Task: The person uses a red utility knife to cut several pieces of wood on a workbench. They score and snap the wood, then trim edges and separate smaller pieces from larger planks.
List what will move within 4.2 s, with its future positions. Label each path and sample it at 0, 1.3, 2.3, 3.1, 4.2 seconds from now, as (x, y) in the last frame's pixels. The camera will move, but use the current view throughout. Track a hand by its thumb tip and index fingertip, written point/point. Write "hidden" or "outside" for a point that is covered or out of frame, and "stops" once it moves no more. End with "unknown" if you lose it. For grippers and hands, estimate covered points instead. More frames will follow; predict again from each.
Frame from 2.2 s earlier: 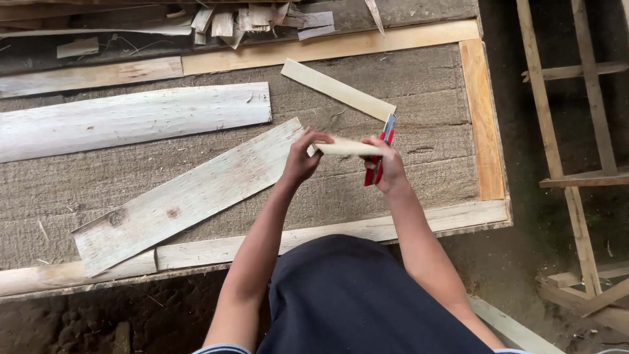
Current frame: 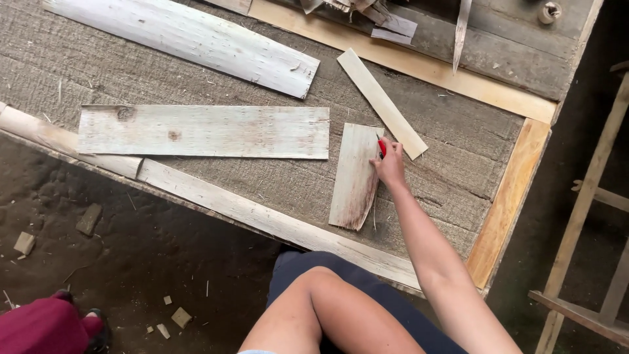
red utility knife: (381, 147) (390, 182) (385, 142) (383, 143) (377, 169)
left hand: (280, 288)/(331, 311) outside (366, 165)/(373, 139) stops
right hand: (369, 162)/(380, 140) (381, 183)/(386, 183) (372, 150)/(380, 153) (372, 150)/(383, 150) (369, 176)/(378, 178)

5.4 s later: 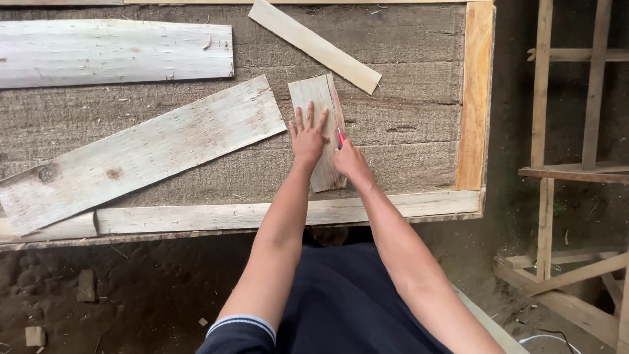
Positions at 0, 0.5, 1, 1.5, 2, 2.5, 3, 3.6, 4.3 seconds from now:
red utility knife: (340, 138) (342, 145) (347, 170) (355, 195) (373, 162) (369, 163) (370, 163) (376, 154) (408, 138)
short wide wood veneer piece: (318, 133) (318, 133) (318, 133) (318, 133) (318, 133) (320, 140) (321, 140) (328, 121) (322, 118)
thin brown wood sliver: hidden hidden (341, 125) (341, 125) (347, 136) (357, 129) (289, 114) (202, 96) (202, 96)
left hand: (329, 139)/(326, 110) (328, 139)/(324, 107) (328, 139)/(325, 107) (330, 139)/(326, 108) (339, 174)/(336, 154) (331, 170)/(332, 163) (255, 133)/(253, 131) (309, 118)/(299, 117) (309, 126)/(304, 126)
right hand: (332, 152)/(340, 152) (335, 159)/(343, 158) (342, 182)/(350, 178) (350, 206)/(356, 204) (356, 176)/(370, 176) (360, 174)/(361, 176) (350, 177)/(360, 173) (361, 163)/(364, 157) (382, 146)/(391, 141)

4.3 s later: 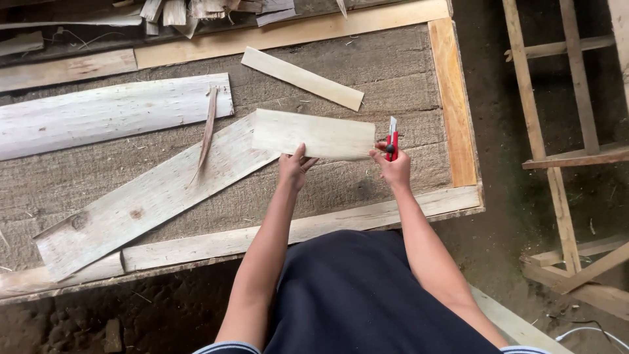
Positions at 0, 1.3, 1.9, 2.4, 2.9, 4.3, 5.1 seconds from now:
red utility knife: (392, 142) (393, 133) (381, 128) (381, 125) (377, 125) (390, 149) (393, 151)
short wide wood veneer piece: (313, 136) (343, 140) stops
narrow pale wood strip: (302, 79) (302, 79) (302, 79) (302, 79) (302, 79) (299, 77) (347, 122)
left hand: (303, 145)/(299, 146) (359, 153)/(356, 127) (361, 152)/(357, 126) (361, 152)/(357, 126) (361, 152)/(357, 126) (314, 92)/(323, 81) (345, 104)/(338, 102)
right hand: (370, 152)/(378, 147) (389, 144)/(391, 144) (377, 137)/(382, 139) (375, 135)/(380, 136) (372, 137)/(379, 136) (384, 157)/(392, 157) (387, 161)/(396, 161)

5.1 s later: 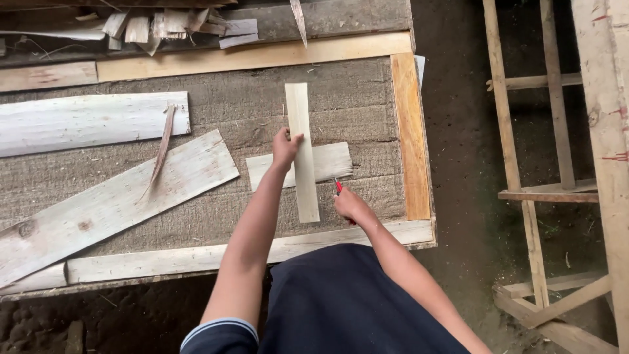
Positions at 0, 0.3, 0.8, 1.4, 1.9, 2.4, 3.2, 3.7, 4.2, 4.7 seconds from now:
narrow pale wood strip: (303, 152) (307, 175) (315, 178) (324, 180) (324, 177) (325, 178) (324, 178) (322, 179) (325, 178) (319, 178)
left hand: (303, 134)/(296, 131) (304, 159)/(298, 153) (311, 176)/(298, 149) (327, 183)/(315, 148) (328, 182)/(319, 149) (328, 183)/(319, 149) (327, 184)/(318, 150) (322, 184)/(314, 154) (337, 202)/(318, 173) (333, 199)/(317, 175)

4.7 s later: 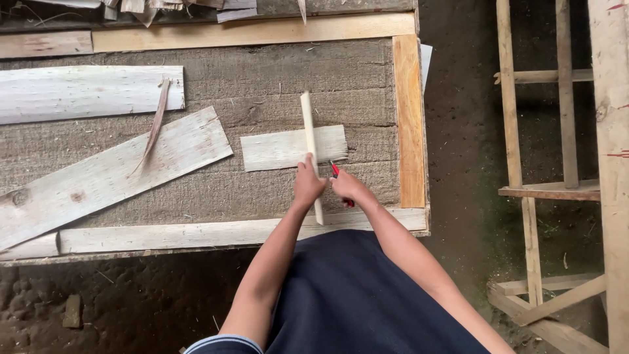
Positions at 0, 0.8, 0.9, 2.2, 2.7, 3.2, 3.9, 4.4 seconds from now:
red utility knife: (336, 172) (335, 172) (335, 171) (335, 172) (335, 173) (344, 157) (340, 139) (342, 161)
left hand: (326, 181)/(311, 156) (320, 178)/(309, 146) (321, 178)/(312, 147) (325, 178)/(318, 147) (322, 171)/(317, 146) (322, 173)/(319, 140) stops
right hand: (331, 179)/(338, 180) (330, 179)/(337, 182) (330, 180)/(337, 182) (331, 180)/(338, 182) (330, 181)/(337, 183) (337, 163)/(342, 169) (327, 154)/(337, 152) (327, 182)/(338, 176)

